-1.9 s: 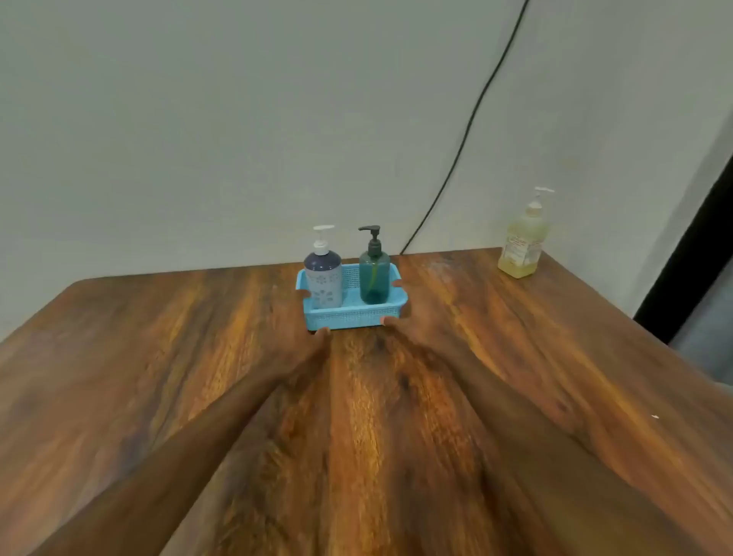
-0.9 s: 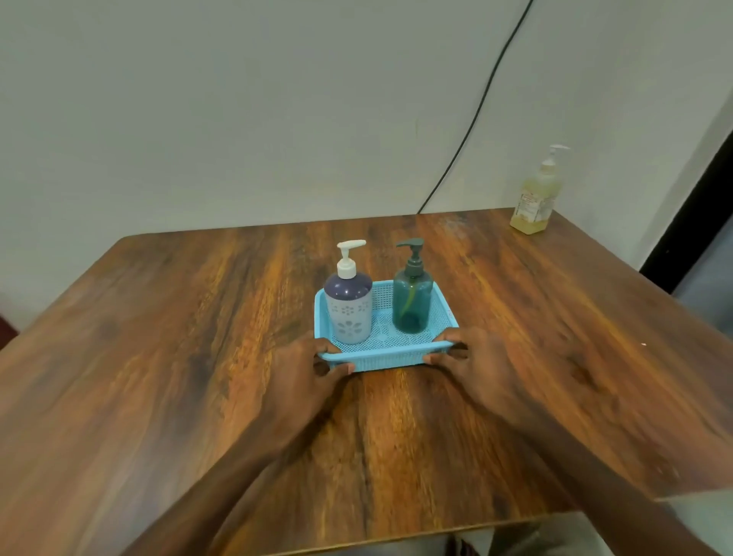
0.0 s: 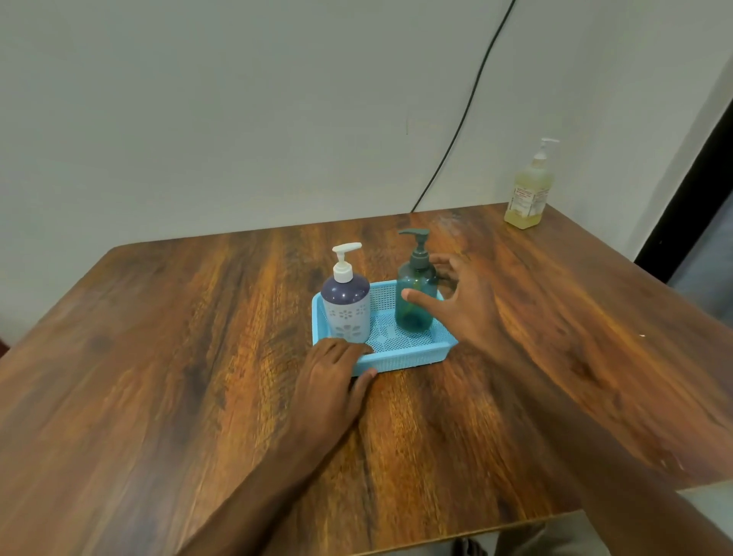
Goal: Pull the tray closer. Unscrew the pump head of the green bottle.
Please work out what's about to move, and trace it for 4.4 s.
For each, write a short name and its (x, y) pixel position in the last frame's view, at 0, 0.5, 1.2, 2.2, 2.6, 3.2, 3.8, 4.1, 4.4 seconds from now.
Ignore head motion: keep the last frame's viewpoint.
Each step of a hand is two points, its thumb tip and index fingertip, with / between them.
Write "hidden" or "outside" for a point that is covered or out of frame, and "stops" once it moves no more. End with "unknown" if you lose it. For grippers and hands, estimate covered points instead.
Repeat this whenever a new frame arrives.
dark green bottle: (416, 298) (485, 352) (479, 365) (483, 362) (477, 367) stops
green pump head with yellowish tube: (419, 248) (503, 320) (483, 326) (481, 326) (484, 323) (482, 323) (482, 281) (480, 306) (444, 238)
left hand: (376, 371)/(368, 348) (469, 353)/(454, 319) (502, 343)/(485, 326) (516, 331)/(507, 318) (505, 342)/(476, 323) (499, 341)/(474, 322) (504, 290)/(485, 270) (502, 318)/(487, 308) (465, 234)/(459, 232)
right hand: (404, 294)/(426, 260) (473, 381)/(498, 316) (466, 385)/(484, 327) (470, 388)/(482, 341) (463, 386)/(486, 328) (464, 388)/(486, 329) (463, 388)/(490, 338) (462, 387)/(486, 329) (461, 389)/(484, 328)

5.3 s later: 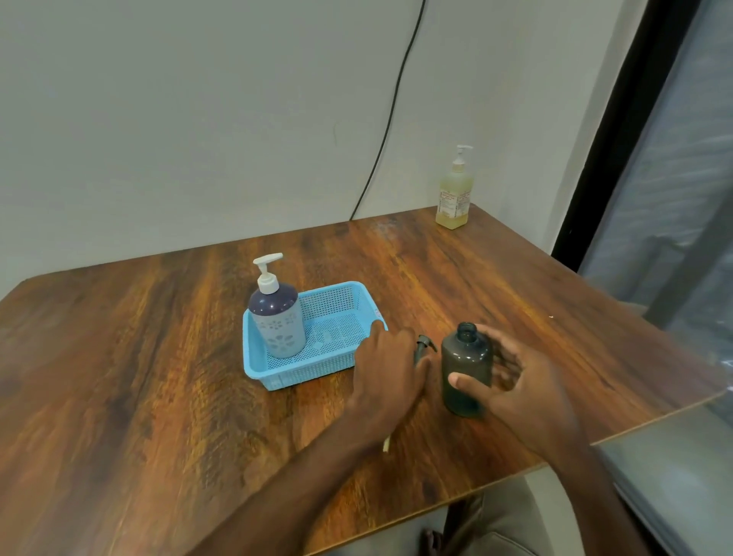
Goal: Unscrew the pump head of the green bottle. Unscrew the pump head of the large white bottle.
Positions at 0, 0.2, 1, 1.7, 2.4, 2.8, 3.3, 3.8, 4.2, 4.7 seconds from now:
dark green bottle: (466, 370) (452, 366) (433, 363) stops
green pump head with yellowish tube: (420, 347) (409, 349) (386, 367) stops
large white bottle of yellow liquid: (455, 198) (455, 198) (455, 198) (455, 198) (455, 197) (460, 216) (506, 312) (504, 334) stops
white pump head with tube: (459, 157) (459, 157) (459, 157) (459, 157) (461, 156) (468, 160) (521, 241) (528, 268) (524, 268) (521, 270)
left hand: (431, 345)/(411, 340) (410, 346)/(395, 345) (405, 299)/(399, 296) (423, 282)/(418, 259) (422, 283)/(419, 253) (422, 280)/(418, 264) (470, 251)/(476, 244) (518, 287)/(522, 274) (526, 286)/(521, 276) (548, 292)/(522, 273)
right hand: (452, 387)/(471, 329) (436, 383)/(456, 323) (449, 352)/(461, 297) (439, 277)/(449, 273) (443, 196)/(467, 187) (450, 218)/(472, 199) (491, 318)/(525, 283) (485, 335)/(527, 294) (477, 325)/(522, 289) (477, 319)/(517, 293)

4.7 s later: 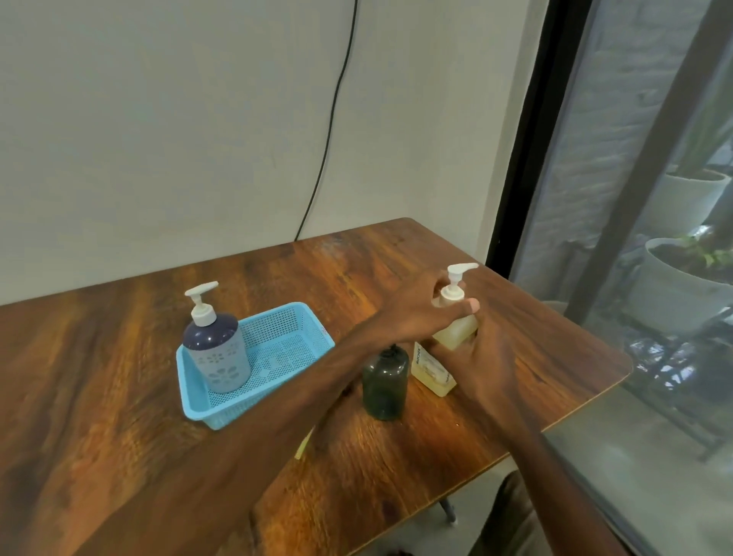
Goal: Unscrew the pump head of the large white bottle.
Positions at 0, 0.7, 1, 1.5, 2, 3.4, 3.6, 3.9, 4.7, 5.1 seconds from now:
large white bottle of yellow liquid: (444, 350) (449, 340) (447, 341) (448, 341) (451, 339) (451, 338) (451, 337) (450, 335) (449, 326) (446, 329)
white pump head with tube: (454, 285) (458, 281) (457, 281) (459, 280) (460, 281) (456, 257) (435, 215) (414, 183) (386, 300) (385, 298)
left hand: (480, 302)/(458, 286) (450, 305)/(458, 284) (472, 301)/(440, 289) (456, 307)/(441, 289) (452, 302)/(449, 280) (460, 271)/(459, 265) (434, 201)/(438, 209) (413, 159)/(417, 174) (391, 287)/(377, 289) (392, 290)/(379, 294)

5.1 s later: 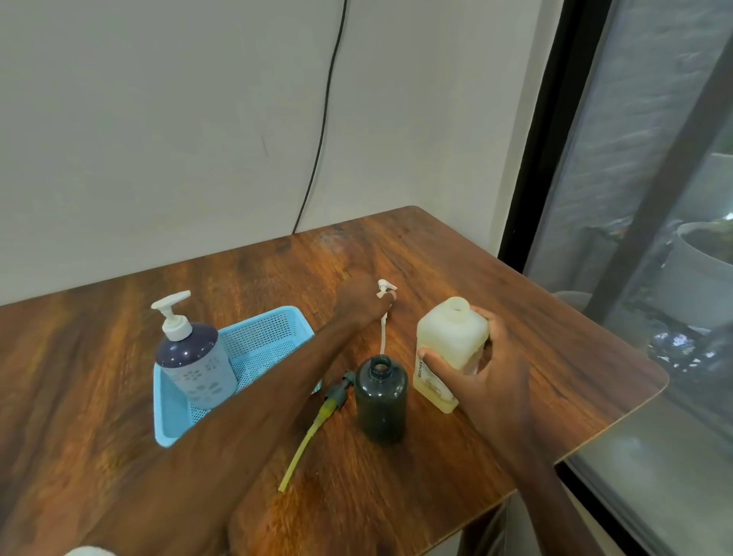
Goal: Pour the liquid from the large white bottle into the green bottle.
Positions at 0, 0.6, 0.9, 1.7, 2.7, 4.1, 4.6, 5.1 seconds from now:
dark green bottle: (380, 399) (381, 393) (376, 408) (389, 404) (354, 411) (348, 419) (343, 414) (340, 410)
large white bottle of yellow liquid: (450, 354) (448, 378) (449, 406) (476, 389) (436, 386) (430, 391) (425, 377) (420, 368)
left hand: (394, 291)/(380, 294) (405, 421)/(391, 355) (398, 431)/(380, 358) (416, 437)/(395, 357) (374, 441)/(357, 366) (371, 451)/(354, 370) (367, 445)/(345, 376) (361, 440)/(335, 367)
right hand: (424, 358)/(471, 307) (424, 394)/(472, 336) (425, 428)/(471, 358) (455, 432)/(478, 351) (429, 433)/(435, 348) (432, 440)/(427, 351) (427, 418)/(419, 340) (425, 406)/(420, 330)

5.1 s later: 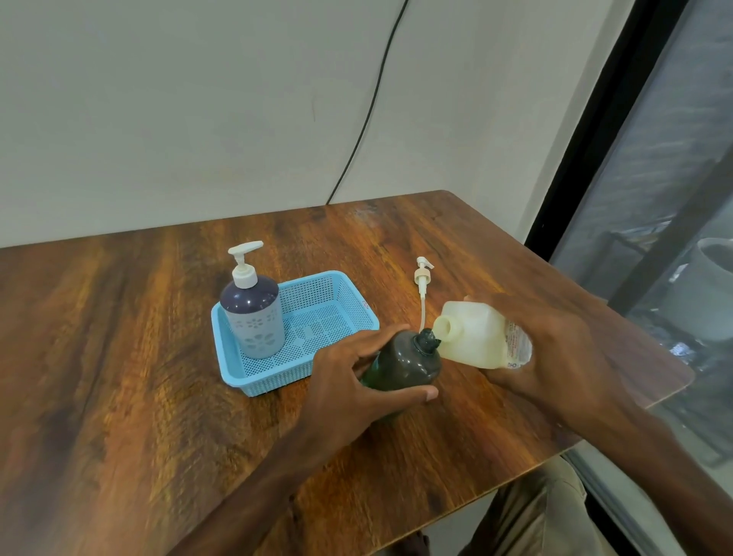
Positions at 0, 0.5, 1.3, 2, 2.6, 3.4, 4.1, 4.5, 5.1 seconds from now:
right hand: (481, 371)/(484, 300) (482, 366)/(485, 298) (481, 363)/(475, 290) (485, 363)/(473, 292) (481, 362)/(469, 294) (481, 359)/(466, 290) stops

